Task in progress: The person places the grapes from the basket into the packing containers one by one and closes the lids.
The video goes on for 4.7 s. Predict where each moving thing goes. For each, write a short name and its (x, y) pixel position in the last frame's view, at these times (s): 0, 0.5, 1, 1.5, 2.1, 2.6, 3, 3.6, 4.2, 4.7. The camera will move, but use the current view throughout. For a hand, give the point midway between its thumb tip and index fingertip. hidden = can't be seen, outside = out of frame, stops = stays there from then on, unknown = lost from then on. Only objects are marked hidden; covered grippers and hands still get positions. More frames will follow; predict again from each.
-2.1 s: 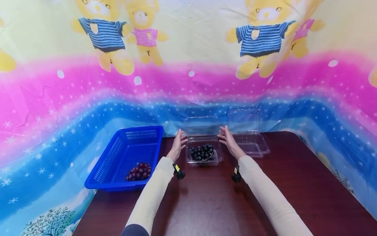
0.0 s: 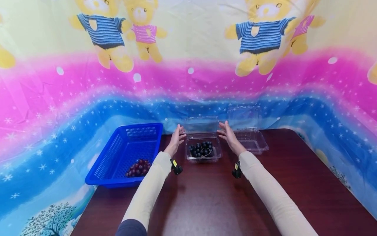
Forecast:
left hand: (183, 126) (184, 126) (184, 126) (184, 126) (185, 127) (185, 128) (184, 127) (187, 131) stops
right hand: (225, 122) (225, 122) (225, 122) (223, 124) (223, 124) (223, 125) (223, 126) (221, 127) (221, 129) (221, 131)

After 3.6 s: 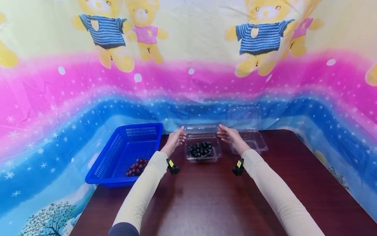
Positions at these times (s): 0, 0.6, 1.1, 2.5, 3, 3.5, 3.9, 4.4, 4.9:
left hand: (187, 131) (186, 132) (186, 133) (187, 139) (186, 141) (187, 143) (187, 145) (187, 148) (187, 150)
right hand: (221, 127) (220, 129) (220, 131) (221, 137) (221, 140) (222, 142) (221, 144) (222, 146) (223, 148)

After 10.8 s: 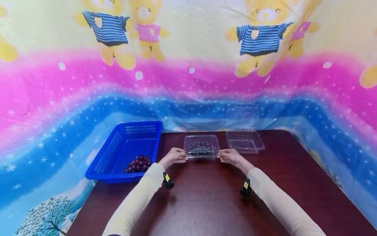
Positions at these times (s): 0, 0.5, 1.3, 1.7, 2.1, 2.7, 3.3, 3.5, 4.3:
left hand: (188, 153) (187, 150) (186, 149) (187, 147) (186, 147) (188, 145) (194, 148) (196, 148) (197, 150)
right hand: (221, 153) (222, 150) (221, 149) (221, 148) (221, 147) (218, 145) unknown

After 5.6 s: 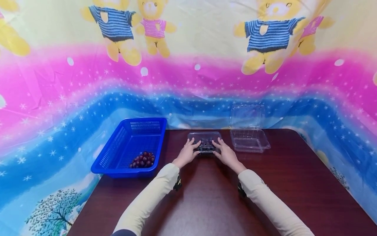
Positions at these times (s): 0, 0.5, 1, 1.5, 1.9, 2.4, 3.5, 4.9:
clear plastic clamshell container with dark grapes: (205, 144) (205, 142) (204, 142) (204, 141) (204, 140) (203, 139) (204, 138) (204, 136)
left hand: (202, 147) (201, 146) (201, 145) (201, 143) (201, 143) (200, 142) (200, 139) (199, 137)

